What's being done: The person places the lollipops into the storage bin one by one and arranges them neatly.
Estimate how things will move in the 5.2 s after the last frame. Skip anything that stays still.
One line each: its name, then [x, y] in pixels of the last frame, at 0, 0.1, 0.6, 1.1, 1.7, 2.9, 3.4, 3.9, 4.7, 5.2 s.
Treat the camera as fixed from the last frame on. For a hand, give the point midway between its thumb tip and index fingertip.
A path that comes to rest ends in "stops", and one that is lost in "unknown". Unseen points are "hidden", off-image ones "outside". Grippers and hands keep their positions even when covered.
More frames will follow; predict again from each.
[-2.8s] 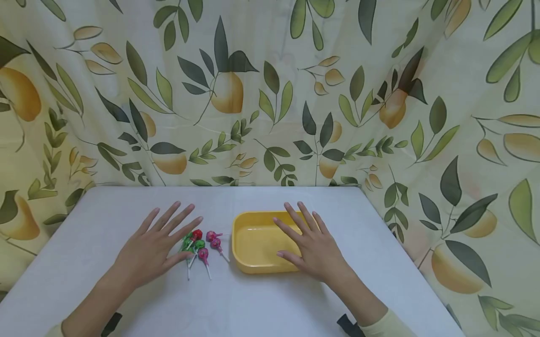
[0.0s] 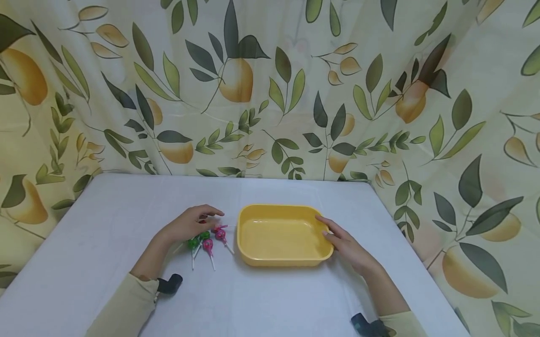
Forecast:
pink lollipop: [217, 227] [217, 227] [217, 227] [217, 227] [214, 222] [213, 221] [213, 221] [213, 219] [217, 211] [224, 209]
left hand: [231, 219] [229, 221] [227, 225] [227, 225] [226, 221] [224, 219] [223, 221] [224, 219] [225, 210] [233, 208]

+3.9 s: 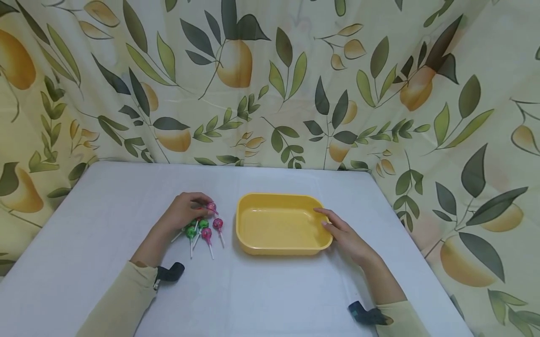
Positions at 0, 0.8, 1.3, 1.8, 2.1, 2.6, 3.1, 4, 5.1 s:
pink lollipop: [212, 208] [215, 200] [223, 198] [237, 196] [249, 198] [264, 200] [280, 206] [302, 218] [305, 218]
left hand: [223, 207] [224, 199] [232, 197] [246, 195] [258, 197] [273, 199] [289, 205] [311, 216] [313, 214]

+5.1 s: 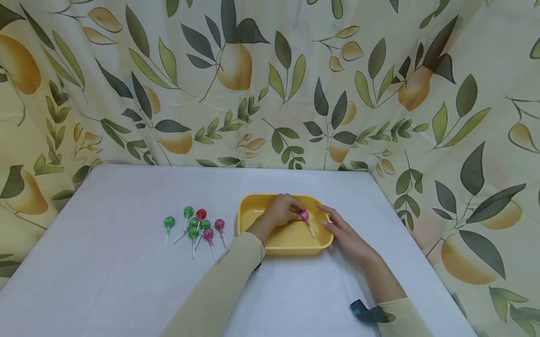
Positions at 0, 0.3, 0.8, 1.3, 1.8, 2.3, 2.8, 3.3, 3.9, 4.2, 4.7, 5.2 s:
left hand: [314, 214] [313, 214] [313, 213] [315, 209] [312, 210] [290, 207] [251, 198] [206, 204] [190, 212] [184, 219] [180, 222] [180, 217]

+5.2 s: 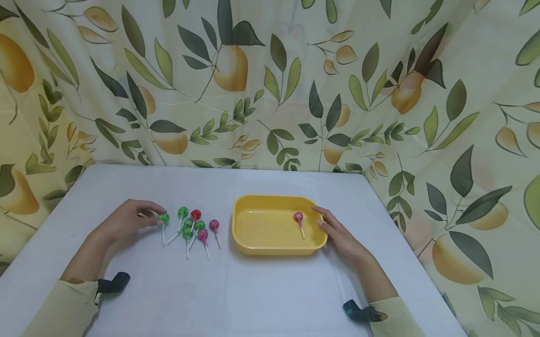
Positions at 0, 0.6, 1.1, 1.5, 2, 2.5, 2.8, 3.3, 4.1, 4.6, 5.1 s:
green lollipop: [164, 221] [172, 205] [196, 198] [214, 197] [240, 195] [255, 199] [262, 201] [279, 208] [293, 215] [292, 220] [291, 220]
left hand: [174, 218] [183, 203] [208, 195] [224, 194] [250, 193] [266, 197] [273, 199] [290, 206] [303, 212] stops

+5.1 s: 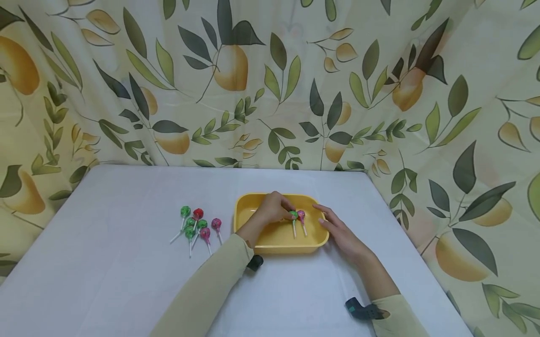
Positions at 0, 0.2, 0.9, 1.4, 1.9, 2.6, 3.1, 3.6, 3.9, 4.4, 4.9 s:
left hand: [304, 214] [304, 214] [301, 212] [300, 212] [300, 212] [300, 213] [300, 211] [301, 208] [302, 208] [297, 208] [290, 210]

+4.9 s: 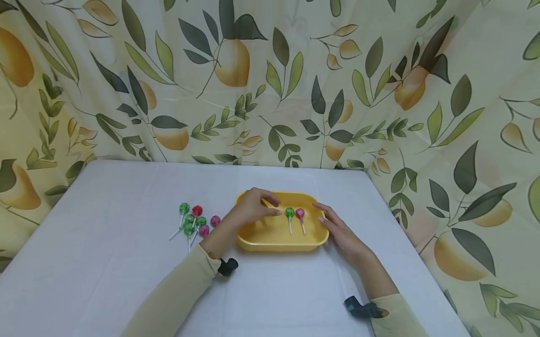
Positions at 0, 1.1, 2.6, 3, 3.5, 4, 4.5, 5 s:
left hand: [290, 208] [268, 204] [206, 198] [196, 200] [191, 201] [194, 206] stops

